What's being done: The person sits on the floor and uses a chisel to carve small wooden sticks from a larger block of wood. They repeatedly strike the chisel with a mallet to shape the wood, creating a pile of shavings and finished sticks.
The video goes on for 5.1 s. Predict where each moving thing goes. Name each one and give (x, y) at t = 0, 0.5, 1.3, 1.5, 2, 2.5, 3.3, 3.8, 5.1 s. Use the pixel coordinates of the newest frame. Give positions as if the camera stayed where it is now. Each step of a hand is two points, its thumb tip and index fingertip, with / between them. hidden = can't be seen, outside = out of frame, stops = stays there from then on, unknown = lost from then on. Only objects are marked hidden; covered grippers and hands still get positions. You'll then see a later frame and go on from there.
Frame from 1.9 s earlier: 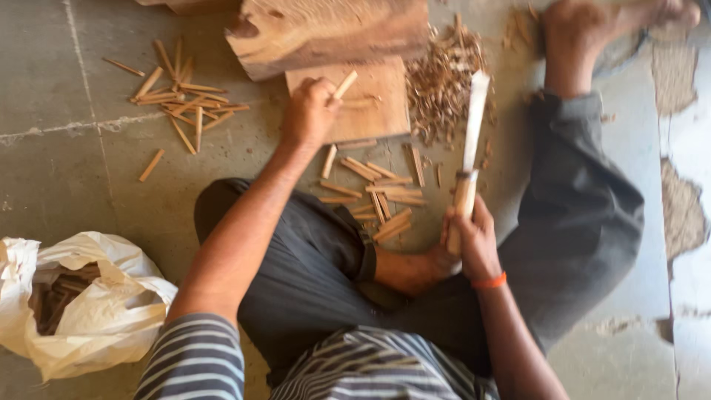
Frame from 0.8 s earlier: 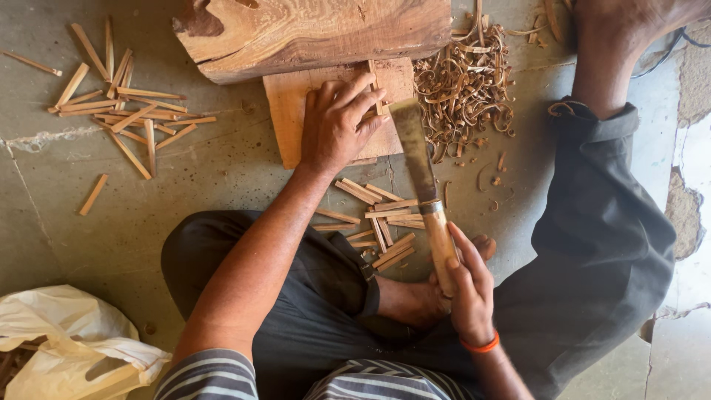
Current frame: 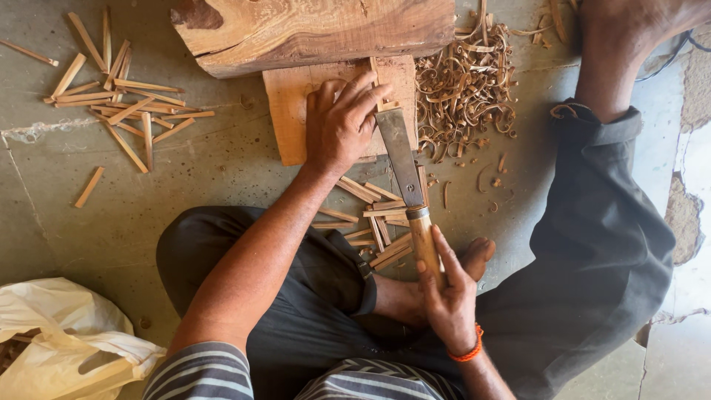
wide chisel with wooden handle: (416, 206) (396, 161) (459, 189) (458, 200) (416, 206) (415, 209) (412, 212) (404, 205) (438, 184)
small pale wooden stick: (377, 81) (376, 81) (374, 82) (375, 87) (372, 86) (370, 89) (367, 87) (360, 84) (354, 86)
left hand: (373, 112)/(384, 87) (375, 115)/(388, 110) (387, 126)/(390, 101) (389, 124)/(383, 104) (373, 122)/(378, 95) (371, 122)/(375, 95) (366, 112)/(381, 109) (361, 118)/(375, 115) (371, 125)/(372, 101)
right hand: (421, 265)/(437, 231) (397, 213)/(416, 180) (458, 250)/(469, 214) (447, 265)/(470, 229) (422, 266)/(434, 232) (421, 270)/(435, 238) (420, 261)/(433, 233) (408, 259)/(423, 231) (429, 251)/(450, 212)

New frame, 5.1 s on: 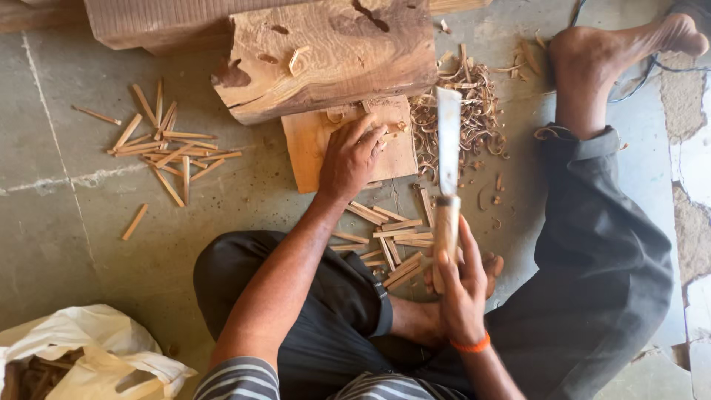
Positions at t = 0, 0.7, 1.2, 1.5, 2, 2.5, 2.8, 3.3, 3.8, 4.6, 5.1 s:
wide chisel with wooden handle: (448, 193) (420, 213) (410, 200) (406, 184) (412, 172) (436, 208) (428, 213) (414, 206) (405, 184) (423, 210) (400, 169)
small pale wooden stick: (368, 112) (376, 106) (374, 106) (374, 97) (375, 102) (376, 108) (377, 110) (380, 107) (379, 96) (379, 107) (379, 107)
left hand: (385, 145)/(384, 124) (378, 140)/(381, 117) (375, 134)/(386, 134) (380, 140)/(384, 133) (386, 135)/(380, 109) (387, 138)/(384, 125) (385, 139)/(382, 125) (381, 137)/(390, 129) (381, 134)/(389, 126) (377, 134)/(382, 110) (375, 132)/(387, 128)
right hand: (442, 255)/(461, 219) (430, 271)/(439, 241) (418, 249)/(429, 220) (415, 233)/(424, 203) (421, 220)/(428, 195) (443, 266)/(456, 234) (435, 269)/(447, 238) (418, 260)/(431, 231) (406, 232)/(421, 200) (433, 265)/(443, 234) (408, 225)/(420, 196)

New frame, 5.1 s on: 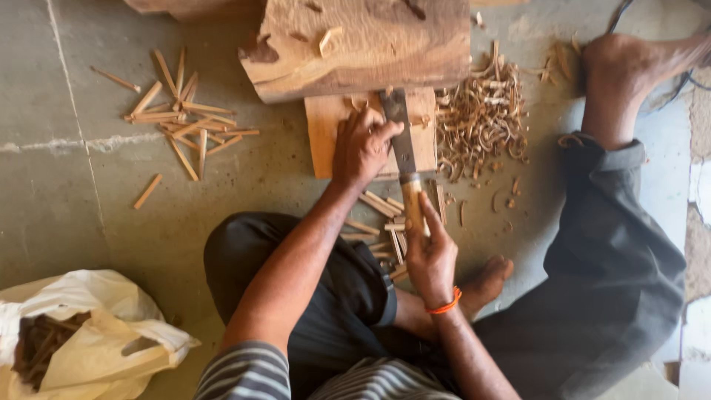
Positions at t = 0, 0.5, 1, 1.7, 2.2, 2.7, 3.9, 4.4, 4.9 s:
wide chisel with wooden handle: (408, 174) (454, 188) (427, 197) (465, 207) (454, 211) (454, 212) (423, 189) (417, 184) (447, 192)
left hand: (384, 136)/(398, 133) (398, 138)/(396, 129) (398, 141)/(403, 129) (398, 124)/(392, 115) (407, 140)/(396, 127) (403, 148)/(400, 131) (394, 137)/(403, 135) (396, 141)/(406, 133) (403, 141)/(401, 134)
right hand: (414, 231)/(426, 202) (460, 242)/(466, 214) (433, 254)/(445, 223) (466, 270)/(478, 239) (459, 267)/(469, 239) (458, 266)/(469, 238) (427, 241)/(436, 213) (420, 228)/(431, 203) (451, 243)/(463, 215)

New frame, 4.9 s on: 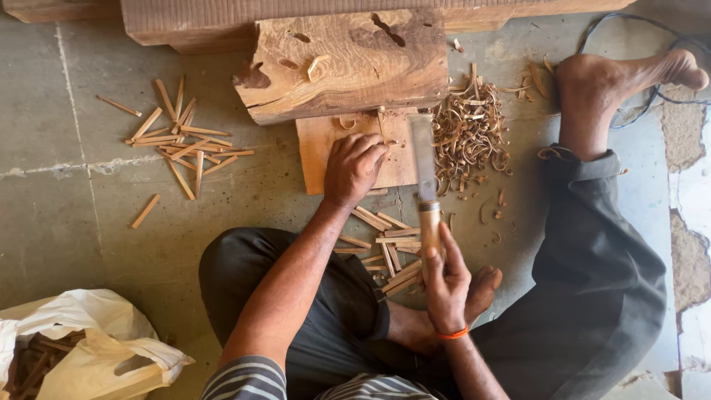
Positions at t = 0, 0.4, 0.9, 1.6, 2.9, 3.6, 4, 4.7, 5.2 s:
wide chisel with wooden handle: (428, 201) (399, 185) (430, 208) (399, 184) (399, 187) (419, 233) (420, 238) (419, 226) (497, 230)
small pale wooden stick: (380, 124) (379, 122) (378, 118) hidden hidden (349, 162) (330, 171) (251, 164) (199, 159)
left hand: (386, 153)/(383, 146) (383, 150)/(376, 144) (387, 151)/(380, 146) (380, 151)/(384, 138) (380, 149)/(376, 121) (334, 147)/(332, 124) (296, 175)/(299, 163) (315, 228)/(307, 209) (357, 256)/(343, 231)
right hand: (432, 250)/(443, 223) (412, 232)/(412, 209) (434, 260)/(444, 233) (405, 236)/(418, 209) (407, 231)/(415, 208) (426, 278)/(432, 252) (427, 281)/(432, 254) (431, 269)/(436, 246) (492, 272)/(496, 250)

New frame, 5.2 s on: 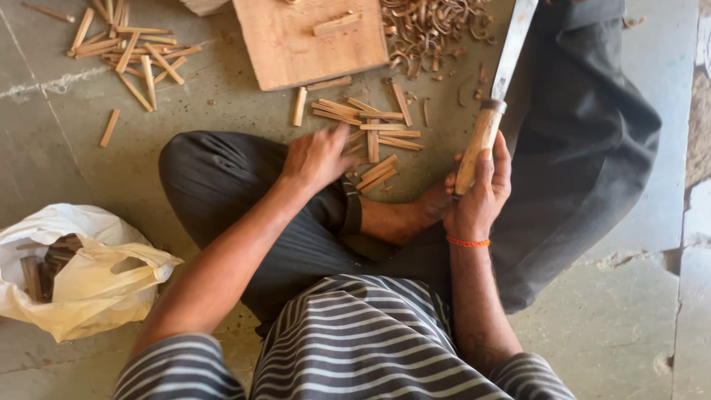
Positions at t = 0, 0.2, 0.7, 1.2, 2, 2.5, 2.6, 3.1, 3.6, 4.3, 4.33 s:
wide chisel with wooden handle: (494, 101) (519, 94) (587, 93) (577, 90) (574, 99) (582, 99) (583, 98) (587, 96) (598, 96) (554, 97) (557, 97)
left hand: (353, 161)/(336, 136) (335, 185)/(319, 148) (360, 143)/(360, 138) (369, 159)/(375, 151) (361, 166)/(358, 169) (413, 134)/(414, 108) (399, 143)/(398, 126) (467, 50)/(464, 42) (385, 112)/(399, 107) (349, 104)/(346, 111) (347, 106)/(345, 111)
right hand: (488, 149)/(496, 128) (511, 147)/(516, 123) (561, 152)/(579, 128) (556, 147)/(571, 124) (553, 153)/(563, 131) (559, 155)/(570, 132) (560, 154)/(571, 130) (564, 152)/(575, 130) (569, 154)/(588, 131) (539, 152)/(556, 128) (541, 152)/(557, 129)

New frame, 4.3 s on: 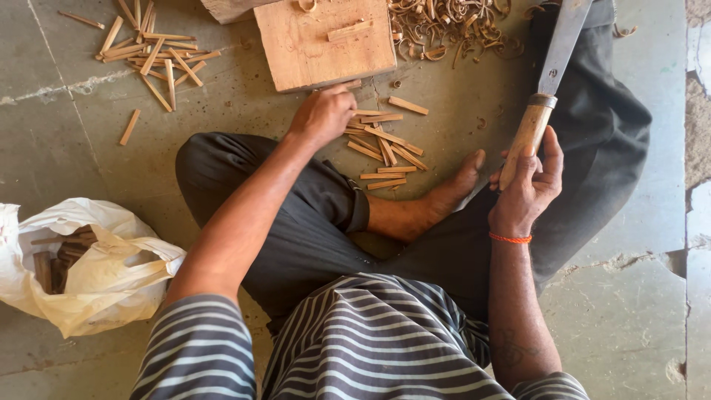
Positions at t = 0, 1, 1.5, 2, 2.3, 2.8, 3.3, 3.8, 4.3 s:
wide chisel with wooden handle: (545, 94) (531, 102) (410, 92) (411, 98) (411, 102) (407, 111) (391, 120) (369, 67) (371, 72)
left hand: (351, 106)/(348, 112) (337, 41)/(335, 31) (352, 46)/(346, 28) (356, 53)/(352, 36) (354, 57)/(348, 38) (363, 51)/(357, 36) (352, 52)/(350, 18) (350, 44)/(353, 41) (349, 47)/(356, 43)
right hand: (532, 145)/(547, 125) (519, 157)/(536, 136) (421, 133)/(431, 113) (422, 141)/(432, 121) (419, 147)/(431, 125) (413, 165)/(428, 137) (403, 168)/(414, 143) (378, 120)/(387, 99) (384, 123)/(391, 103)

